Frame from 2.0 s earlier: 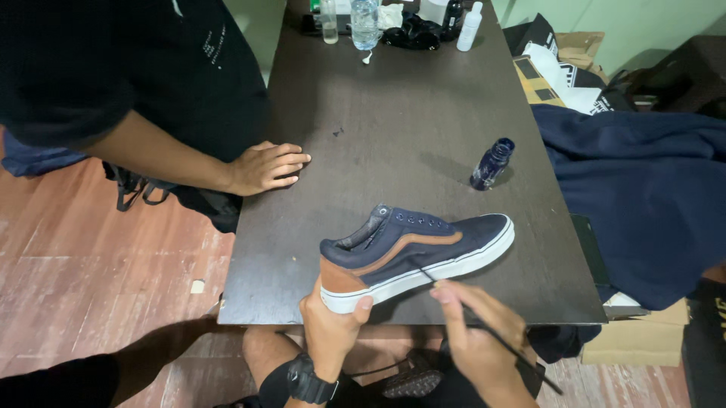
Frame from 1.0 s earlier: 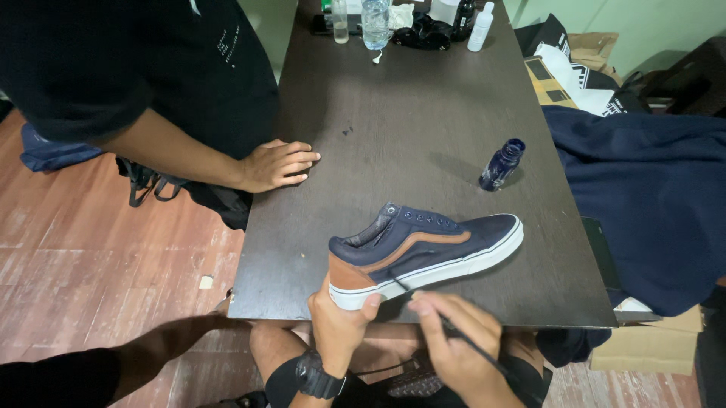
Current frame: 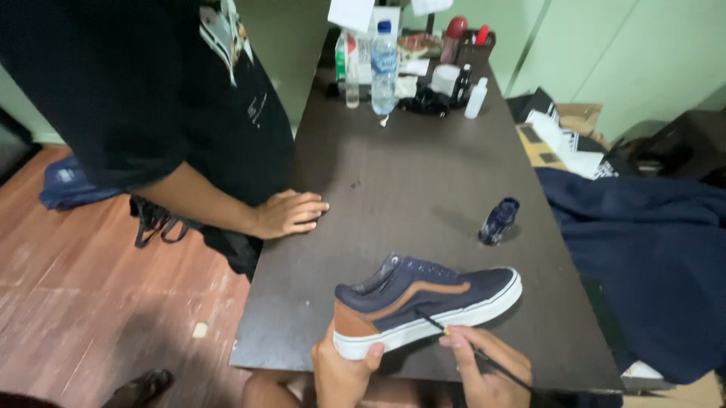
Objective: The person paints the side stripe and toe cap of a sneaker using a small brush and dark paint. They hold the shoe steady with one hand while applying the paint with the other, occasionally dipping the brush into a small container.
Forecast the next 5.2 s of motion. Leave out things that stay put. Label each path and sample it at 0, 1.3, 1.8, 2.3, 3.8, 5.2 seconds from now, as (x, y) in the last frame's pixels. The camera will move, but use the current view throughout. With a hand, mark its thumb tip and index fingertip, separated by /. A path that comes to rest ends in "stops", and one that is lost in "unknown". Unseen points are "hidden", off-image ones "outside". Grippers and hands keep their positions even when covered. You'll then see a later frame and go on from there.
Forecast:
navy sneaker with brown stripe: (420, 304) hidden hidden (399, 316) (402, 309) (391, 294)
thin black paintbrush: (479, 354) hidden (545, 282) (549, 281) (521, 346) (491, 334)
right hand: (459, 330)/(448, 333) (521, 288)/(499, 303) (555, 284)/(542, 278) (551, 277)/(541, 270) (460, 320)/(448, 321) (495, 340)/(491, 327)

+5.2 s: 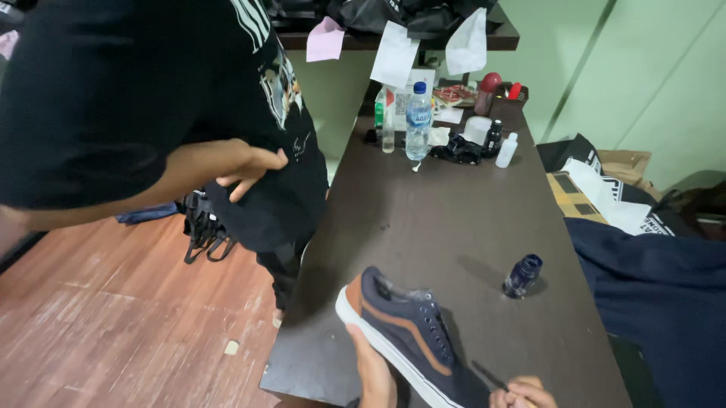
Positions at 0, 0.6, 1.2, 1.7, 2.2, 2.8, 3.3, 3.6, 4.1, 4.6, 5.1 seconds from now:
navy sneaker with brown stripe: (411, 340) (434, 326) (423, 326) (431, 325) (429, 326) (427, 304) (426, 311) (425, 310) (427, 309) (427, 311) (425, 316)
thin black paintbrush: (510, 392) (603, 269) (544, 244) (543, 253) (555, 250) (568, 378) (506, 380) (497, 376) (507, 397) outside outside
left hand: (348, 329)/(371, 317) (398, 262)/(437, 262) (398, 267)/(426, 265) (398, 263)/(435, 272) (393, 264)/(433, 275) (395, 251)/(427, 258) (398, 258)/(422, 272) (399, 254)/(426, 266) (402, 253)/(427, 269) (400, 256)/(428, 268) (395, 262)/(426, 270)
right hand: (514, 399)/(511, 385) (590, 262)/(587, 263) (532, 244)/(544, 258) (531, 253)/(537, 272) (551, 244)/(553, 262) (565, 383)/(561, 376) (469, 366)/(470, 366) (459, 361)/(459, 361) (466, 367)/(465, 363) (463, 370)/(458, 366) (457, 377)/(455, 370)

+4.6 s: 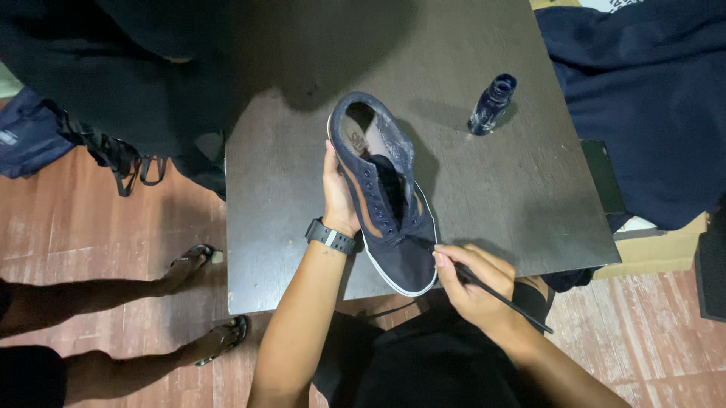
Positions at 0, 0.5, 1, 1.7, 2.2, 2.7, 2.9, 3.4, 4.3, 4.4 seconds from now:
thin black paintbrush: (485, 287) (483, 297) (468, 297) (487, 275) (499, 288) (484, 289) (475, 287) (476, 283) (460, 290) (467, 290)
right hand: (437, 253)/(431, 250) (432, 266)/(428, 259) (412, 276)/(409, 265) (445, 254)/(440, 239) (446, 261)/(443, 249) (433, 264)/(430, 252) (428, 275)/(420, 269) (430, 258)/(424, 252) (411, 271)/(407, 262) (421, 265)/(417, 256)

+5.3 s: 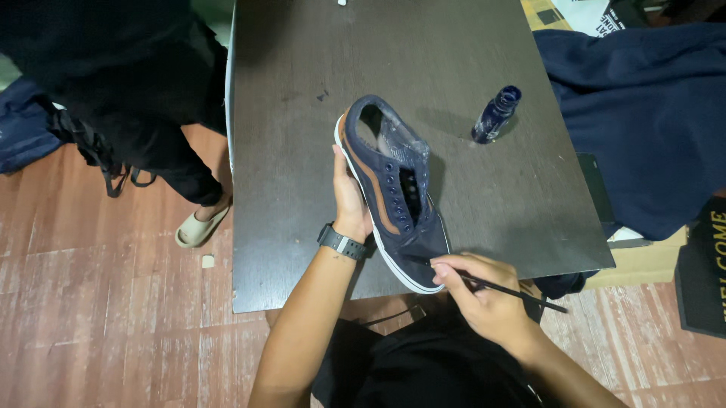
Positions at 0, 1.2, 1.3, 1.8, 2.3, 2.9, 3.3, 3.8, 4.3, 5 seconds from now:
thin black paintbrush: (488, 284) (488, 269) (491, 261) (576, 69) (539, 71) (646, 93) (527, 252) (492, 266) (499, 273) (502, 280)
right hand: (439, 270)/(432, 262) (445, 261)/(439, 266) (451, 253)/(446, 250) (562, 57)/(568, 68) (528, 76)/(527, 79) (651, 74)/(660, 87) (513, 251)/(514, 249) (471, 267)/(466, 264) (472, 274)/(465, 266) (480, 273)/(474, 261)

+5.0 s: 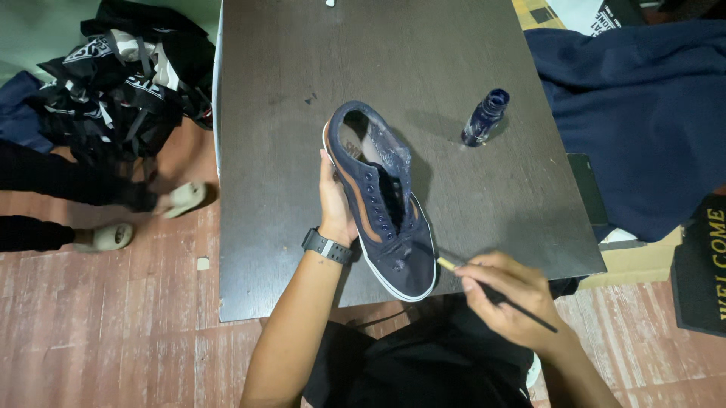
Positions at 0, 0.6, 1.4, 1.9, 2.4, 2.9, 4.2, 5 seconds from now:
thin black paintbrush: (488, 290) (461, 314) (484, 298) (480, 291) (483, 291) (489, 293) (481, 305) (489, 279)
right hand: (466, 282)/(460, 270) (440, 310)/(429, 295) (460, 293)/(453, 284) (458, 285)/(449, 276) (461, 282)/(453, 277) (465, 283)/(458, 282) (456, 297)/(444, 293) (470, 271)/(457, 265)

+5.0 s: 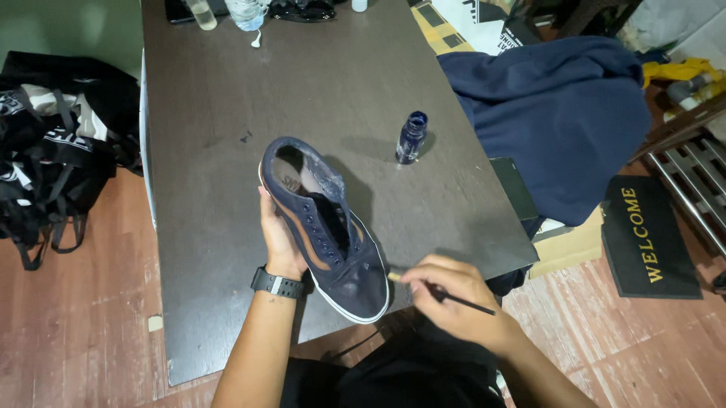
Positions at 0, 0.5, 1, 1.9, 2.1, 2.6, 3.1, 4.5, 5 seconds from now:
thin black paintbrush: (431, 290) (489, 180) (438, 100) (546, 155) (508, 247) (437, 283) (439, 286) (421, 296) (419, 289)
right hand: (413, 285)/(401, 282) (468, 173)/(472, 175) (428, 106)/(428, 105) (592, 138)/(575, 162) (547, 241)/(518, 240) (446, 276)/(439, 290) (443, 285)/(445, 300) (420, 301)/(414, 292) (422, 294)/(417, 287)

